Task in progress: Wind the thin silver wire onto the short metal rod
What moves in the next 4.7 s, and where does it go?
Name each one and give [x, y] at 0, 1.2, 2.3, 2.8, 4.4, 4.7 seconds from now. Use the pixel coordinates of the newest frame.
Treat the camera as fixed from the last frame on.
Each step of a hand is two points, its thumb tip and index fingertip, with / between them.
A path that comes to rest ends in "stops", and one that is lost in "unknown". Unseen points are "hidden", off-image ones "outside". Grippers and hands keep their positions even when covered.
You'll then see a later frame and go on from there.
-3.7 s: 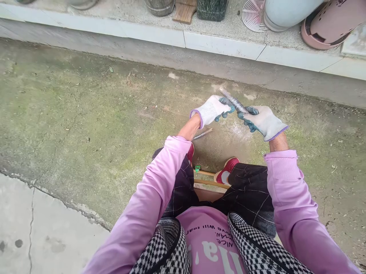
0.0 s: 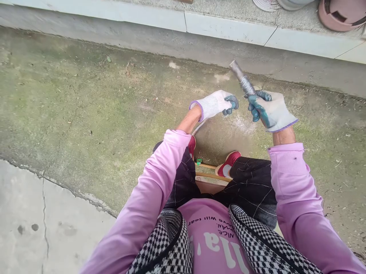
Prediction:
short metal rod with silver wire coil: [248, 89] [243, 95] [242, 103] [240, 107] [247, 91] [236, 113]
thin metal stick holding the wire supply: [199, 127] [202, 127] [215, 124] [214, 125] [215, 121] [216, 118]
left hand: [230, 108]/[240, 104] [226, 109]/[228, 112] [223, 107]/[226, 110] [226, 107]/[230, 110] [231, 110]/[237, 111] [222, 106]/[225, 109]
right hand: [242, 97]/[249, 101] [236, 105]/[241, 109] [243, 118]/[247, 114] [243, 114]/[246, 118] [240, 102]/[249, 104] [234, 123]/[243, 119]

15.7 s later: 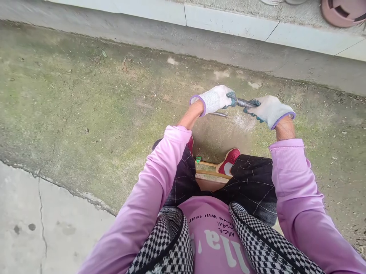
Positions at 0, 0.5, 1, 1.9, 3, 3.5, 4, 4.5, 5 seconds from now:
short metal rod with silver wire coil: [243, 104] [244, 96] [236, 112] [233, 116] [231, 116] [254, 80] [239, 105] [236, 114] [237, 107]
right hand: [246, 111]/[249, 115] [237, 112]/[243, 109] [243, 120]/[244, 121] [239, 124]/[240, 123] [237, 126]/[239, 125] [240, 94]/[243, 94] [238, 115]/[243, 116] [235, 126]/[239, 122] [238, 115]/[239, 116]

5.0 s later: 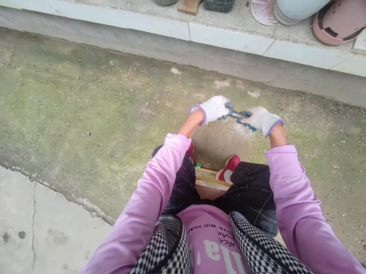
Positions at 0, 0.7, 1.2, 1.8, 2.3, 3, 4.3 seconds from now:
short metal rod with silver wire coil: [237, 115] [240, 99] [235, 113] [231, 124] [253, 95] [258, 87] [261, 85]
left hand: [225, 114]/[230, 116] [237, 108]/[239, 103] [238, 100]/[238, 96] [225, 112]/[226, 114] [232, 111]/[233, 110] [235, 113]/[233, 113] [228, 112]/[233, 112]
right hand: [238, 123]/[239, 124] [238, 108]/[243, 115] unknown

